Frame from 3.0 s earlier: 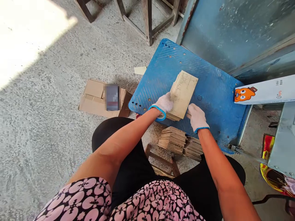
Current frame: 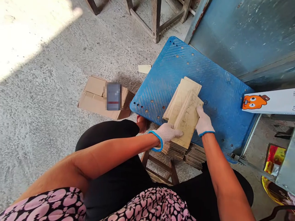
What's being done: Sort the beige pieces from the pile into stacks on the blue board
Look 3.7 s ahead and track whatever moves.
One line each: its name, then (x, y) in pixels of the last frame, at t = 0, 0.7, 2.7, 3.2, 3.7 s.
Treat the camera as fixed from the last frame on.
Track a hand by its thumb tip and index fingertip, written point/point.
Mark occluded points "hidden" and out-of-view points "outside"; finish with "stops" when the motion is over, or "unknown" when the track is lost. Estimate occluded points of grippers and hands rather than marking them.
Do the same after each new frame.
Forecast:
bundle of thin beige wooden sheets: (187, 120) (201, 148) hidden hidden hidden
left hand: (186, 136)/(182, 134) (190, 166)/(189, 161) (173, 120)/(179, 118) (170, 117)/(175, 117) (170, 115)/(173, 112)
right hand: (197, 105)/(193, 108) (216, 118)/(210, 116) unknown

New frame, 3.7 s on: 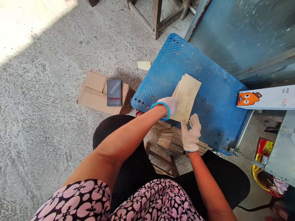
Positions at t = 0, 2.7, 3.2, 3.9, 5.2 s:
bundle of thin beige wooden sheets: (186, 99) (183, 105) (183, 107) (186, 110) (209, 129)
right hand: (180, 124)/(191, 116) (182, 113)/(182, 110) (182, 114)/(181, 113) (187, 115)/(188, 117) (229, 126)/(236, 115)

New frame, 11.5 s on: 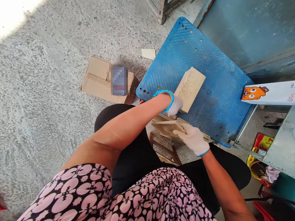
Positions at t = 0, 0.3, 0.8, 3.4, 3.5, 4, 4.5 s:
bundle of thin beige wooden sheets: (170, 129) (159, 126) (159, 126) hidden hidden hidden hidden
bundle of thin beige wooden sheets: (190, 90) (190, 90) (190, 90) (192, 101) (193, 105) (199, 109) (206, 136)
left hand: (174, 115)/(179, 115) (173, 112)/(179, 110) (174, 112)/(179, 109) (193, 83)/(190, 90) (196, 85)/(192, 91) (211, 102)/(205, 104) (207, 139)/(203, 132)
right hand: (175, 131)/(175, 126) (160, 128)/(160, 123) (159, 126)/(159, 121) (194, 111)/(188, 113) (193, 117)/(187, 117) (220, 116)/(222, 109) unknown

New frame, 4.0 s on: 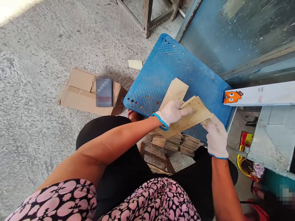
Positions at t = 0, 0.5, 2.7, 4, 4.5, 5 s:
bundle of thin beige wooden sheets: (184, 117) (194, 143) hidden hidden hidden hidden
bundle of thin beige wooden sheets: (174, 97) (174, 97) (174, 97) (178, 101) (179, 108) (186, 114)
left hand: (195, 110)/(191, 111) (195, 145)/(191, 138) (166, 110)/(166, 108) (175, 116)/(172, 112) (179, 100)/(171, 104) (191, 107)/(186, 106)

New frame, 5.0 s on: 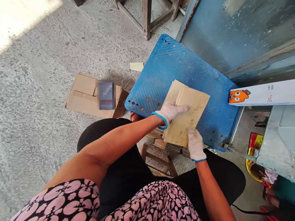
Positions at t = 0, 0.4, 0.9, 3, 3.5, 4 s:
bundle of thin beige wooden sheets: (186, 116) (191, 129) (165, 147) hidden hidden hidden
left hand: (191, 109)/(187, 107) (192, 136)/(187, 129) (179, 143)/(179, 133) unknown

